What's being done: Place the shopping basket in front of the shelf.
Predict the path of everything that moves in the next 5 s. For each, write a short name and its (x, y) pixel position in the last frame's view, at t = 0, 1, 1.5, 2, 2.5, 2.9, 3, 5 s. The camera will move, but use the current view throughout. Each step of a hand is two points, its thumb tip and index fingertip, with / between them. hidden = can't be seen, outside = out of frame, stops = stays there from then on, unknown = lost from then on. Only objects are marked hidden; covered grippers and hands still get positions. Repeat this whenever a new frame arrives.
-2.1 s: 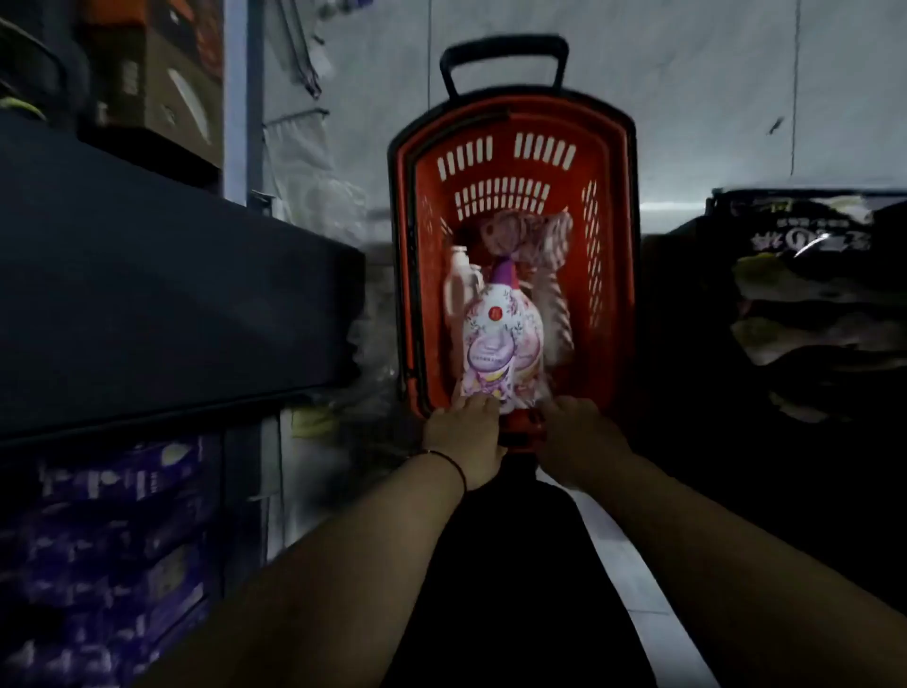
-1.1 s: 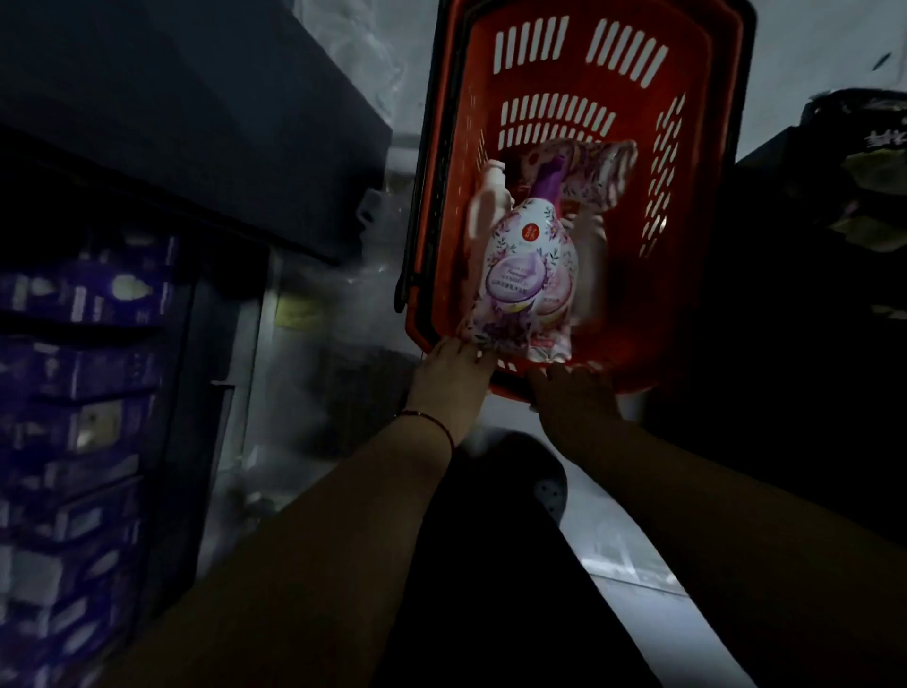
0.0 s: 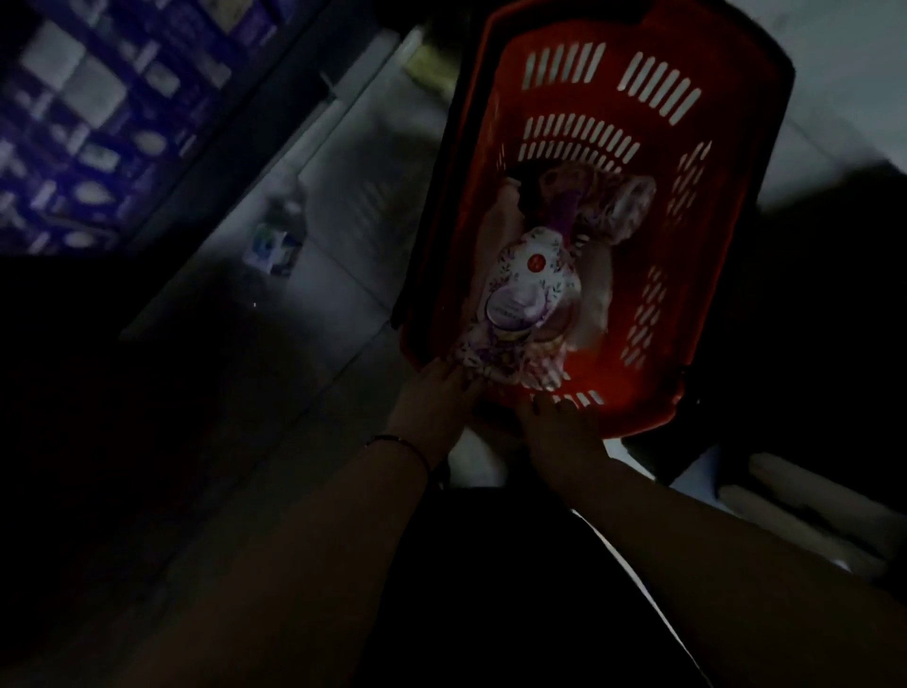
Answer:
red shopping basket: (584, 227) (455, 465) (459, 583) (496, 656) outside outside outside outside
floral bottle with purple pump: (524, 291) (459, 524) (482, 615) (510, 678) outside outside outside outside
floral bottle with pink pump: (558, 312) (492, 547) (523, 643) outside outside outside outside outside
floral bottle with purple pump: (602, 201) (443, 555) outside outside outside outside outside outside
white handled bottle with red flowers: (496, 238) (407, 486) (422, 602) (449, 657) outside outside outside outside
white handled bottle with purple flowers: (595, 291) (504, 549) (527, 647) outside outside outside outside outside
left hand: (465, 410)/(471, 403) (481, 662)/(477, 636) outside outside outside outside outside outside
right hand: (512, 418)/(513, 388) (543, 653)/(517, 610) outside outside outside outside outside outside

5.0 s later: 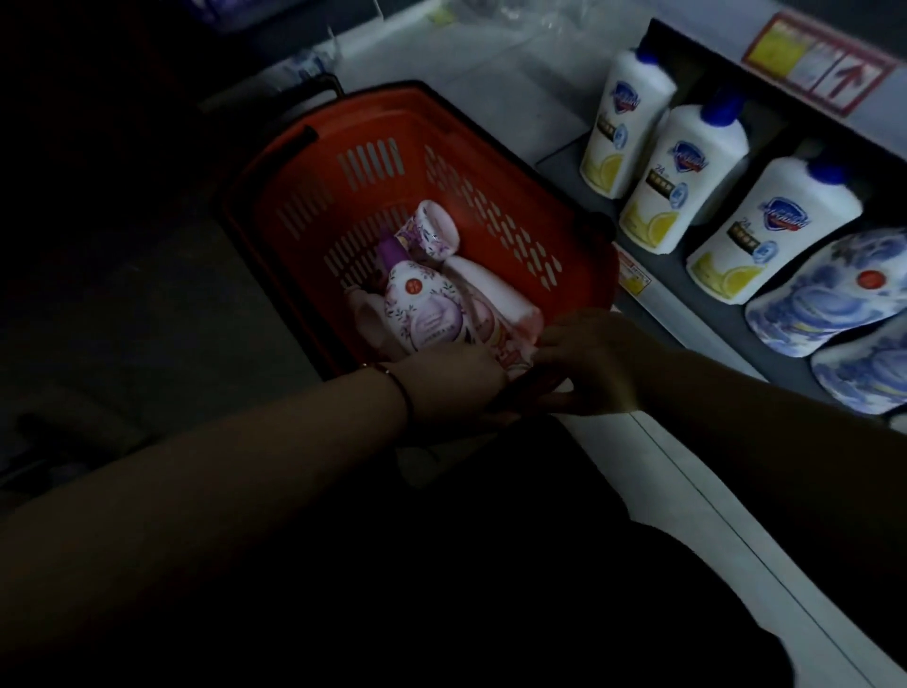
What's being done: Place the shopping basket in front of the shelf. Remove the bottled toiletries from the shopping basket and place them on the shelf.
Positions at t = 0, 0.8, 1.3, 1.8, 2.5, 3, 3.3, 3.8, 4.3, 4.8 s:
red shopping basket: (418, 248) (538, 326) (664, 407) (767, 505) outside outside stops
floral bottle with purple pump: (428, 308) (615, 430) (810, 586) outside outside outside outside outside outside outside
floral bottle with pink pump: (485, 323) (678, 442) (886, 611) outside outside stops
floral bottle with purple pump: (425, 234) (536, 312) (678, 397) (762, 493) outside stops
white handled bottle with red flowers: (374, 323) (509, 413) (617, 488) (717, 595) outside stops
white handled bottle with purple flowers: (496, 295) (639, 377) (790, 485) outside outside stops
left hand: (521, 406)/(518, 364) (745, 574)/(734, 504) outside outside outside outside outside outside outside outside
right hand: (541, 416)/(544, 384) (748, 563)/(757, 493) outside/(904, 657) outside outside outside outside outside outside outside

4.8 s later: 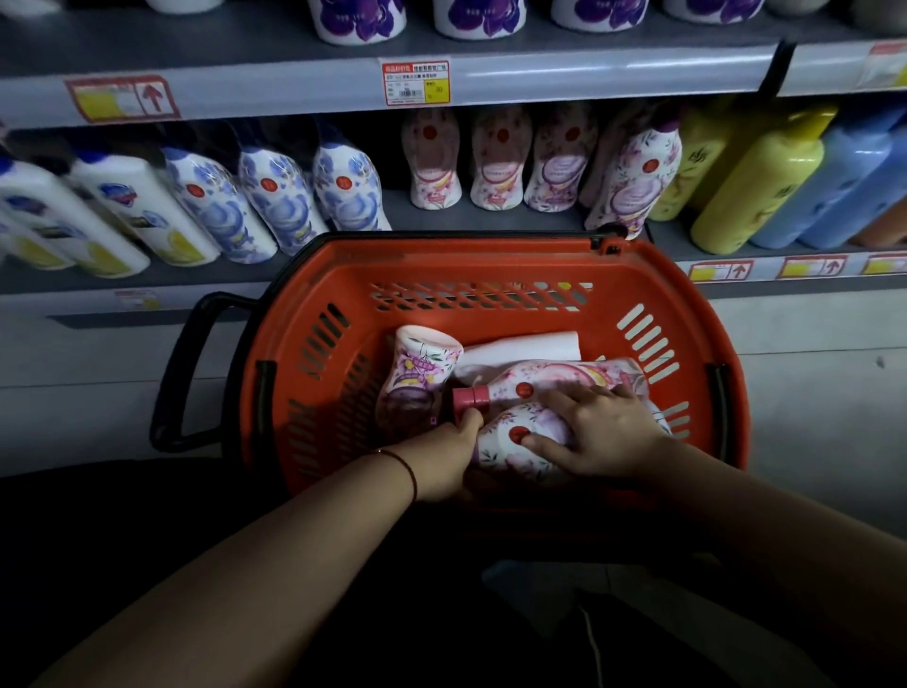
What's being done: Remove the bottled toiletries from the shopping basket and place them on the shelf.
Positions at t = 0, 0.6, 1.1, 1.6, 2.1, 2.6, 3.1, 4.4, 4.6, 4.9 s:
floral bottle with purple pump: (546, 440) (541, 423) (539, 336) (584, 166) (566, 189) (566, 190) (566, 183) (571, 177) stops
floral bottle with pink pump: (553, 382) (553, 382) (553, 382) (553, 382) (553, 382) (553, 382) (553, 382) (557, 397) (566, 393) (580, 351)
left hand: (471, 492)/(474, 434) (458, 409)/(482, 368) (522, 393)/(509, 341) (549, 216)/(533, 136) (546, 216)/(544, 192) (551, 183)/(546, 166) (541, 195)/(525, 156) (464, 414)/(475, 399) (470, 388)/(474, 361) (520, 397)/(514, 370)
right hand: (525, 436)/(535, 386) (540, 468)/(542, 382) (518, 355)/(537, 308) (590, 192)/(622, 116) (566, 217)/(589, 158) (563, 200)/(589, 166) (570, 184)/(614, 157) (542, 426)/(517, 345) (544, 412)/(533, 335) (560, 354)/(571, 298)

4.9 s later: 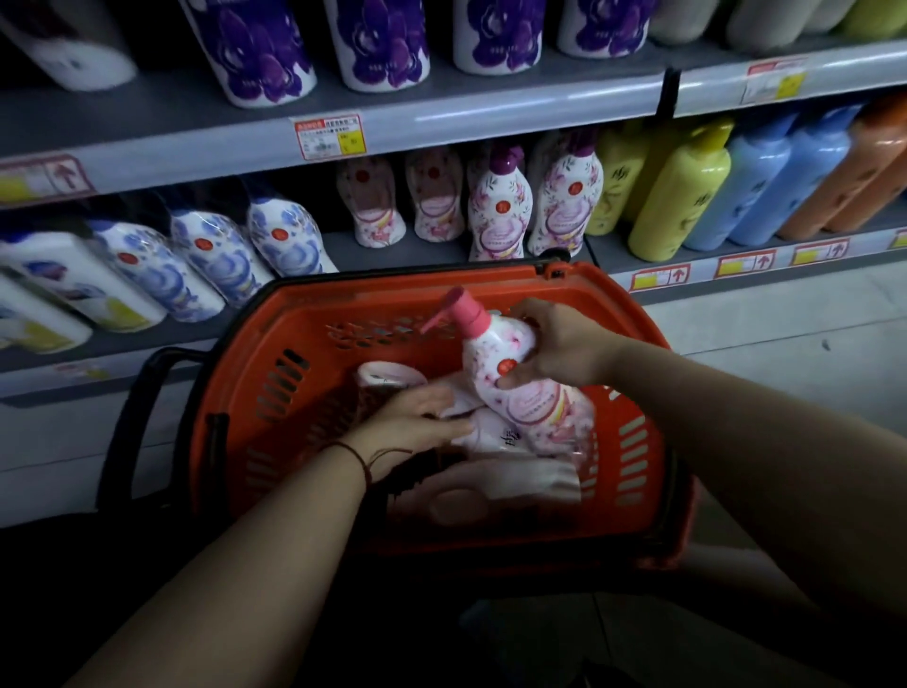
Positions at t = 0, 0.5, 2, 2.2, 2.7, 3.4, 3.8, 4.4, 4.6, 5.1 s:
floral bottle with pink pump: (517, 380) (468, 214) (430, 229) (433, 223) stops
floral bottle with purple pump: (385, 386) (385, 386) (385, 386) (385, 386) (385, 386) (381, 415) (382, 434) (398, 399) (414, 370) (424, 309)
left hand: (468, 431)/(462, 403) (442, 248)/(421, 187) (416, 224)/(404, 201) (430, 219)/(417, 207) (411, 240)/(409, 220) (388, 426)/(371, 433) (360, 422)/(342, 415) (382, 440)/(388, 445) (399, 392)/(411, 388) (413, 324)/(386, 278)
right hand: (499, 385)/(507, 326) (463, 244)/(483, 166) (424, 232)/(439, 199) (431, 223)/(445, 192) (455, 223)/(454, 193) (397, 393)/(360, 368) unknown

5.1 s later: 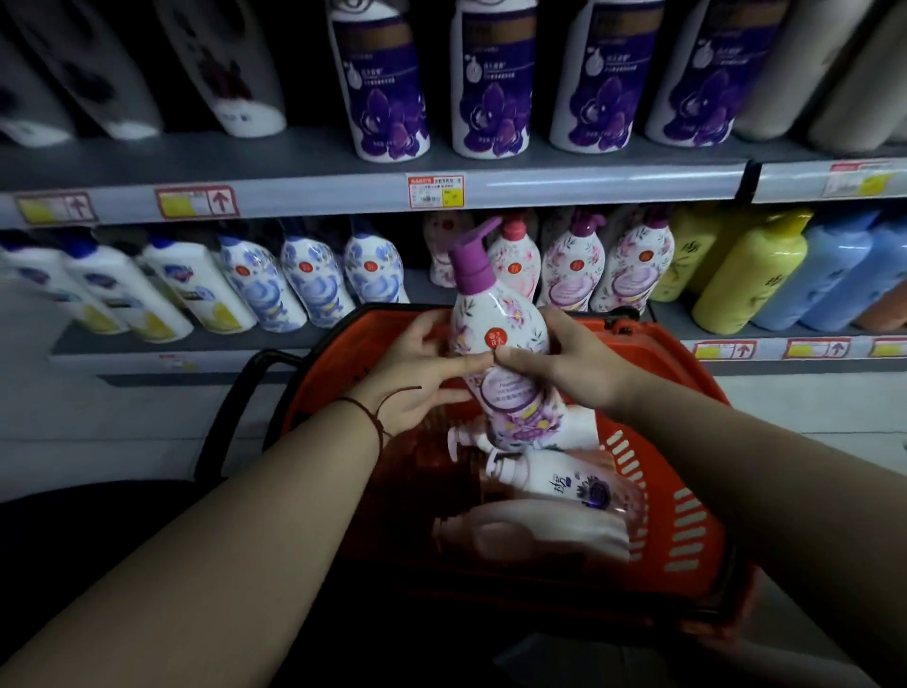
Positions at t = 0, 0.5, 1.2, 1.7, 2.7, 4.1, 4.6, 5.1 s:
floral bottle with purple pump: (503, 348) (468, 230) (446, 279) (444, 275) stops
white handled bottle with red flowers: (539, 531) (539, 531) (539, 531) (539, 531) (539, 531) (423, 326) (267, 211) (187, 88)
left hand: (492, 360)/(473, 316) (457, 256)/(438, 204) (437, 291)/(425, 276) (429, 264)/(425, 248) (498, 474)/(490, 458) (408, 358)/(397, 329) (241, 228)/(228, 211) (163, 116)/(139, 61)
right hand: (499, 360)/(509, 325) (465, 258)/(487, 202) (451, 290)/(464, 259) (441, 268)/(460, 253) (520, 480)/(505, 440) (433, 294)/(451, 287) (270, 227)/(302, 184) (191, 102)/(226, 84)

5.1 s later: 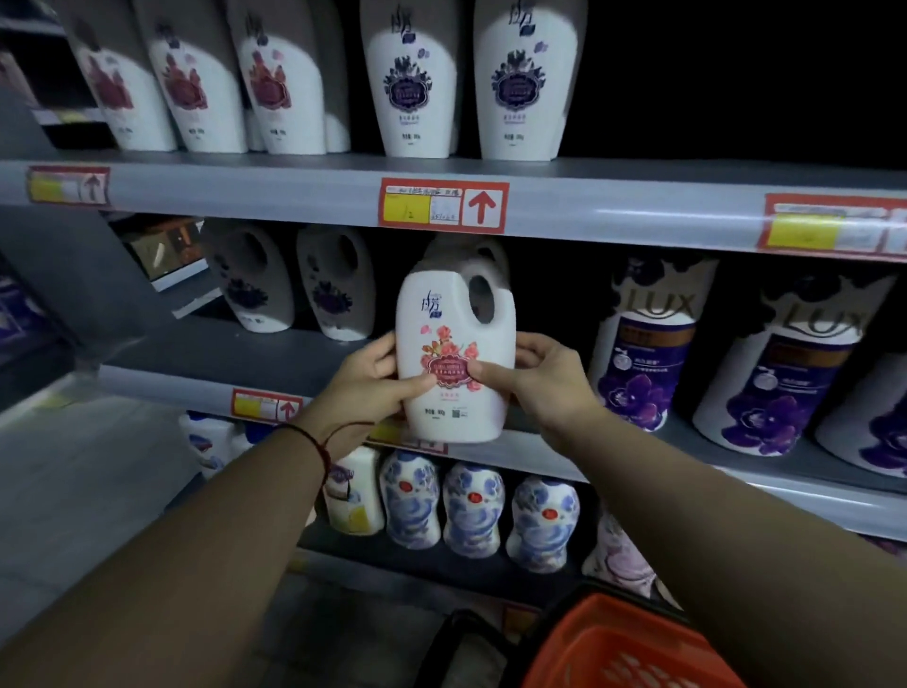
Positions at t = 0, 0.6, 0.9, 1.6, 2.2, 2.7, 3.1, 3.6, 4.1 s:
white handled bottle with red flowers: (455, 348) (454, 320) stops
white handled bottle with purple flowers: outside outside outside outside outside outside outside (697, 678) (380, 482)
left hand: (435, 378)/(426, 324) (434, 364)/(424, 307) (461, 411)/(446, 365) outside outside outside outside outside/(647, 678) (357, 529)/(357, 489)
right hand: (470, 373)/(492, 348) (467, 367)/(497, 324) (518, 415)/(528, 368) outside outside outside outside outside/(750, 580) (384, 534)/(430, 446)

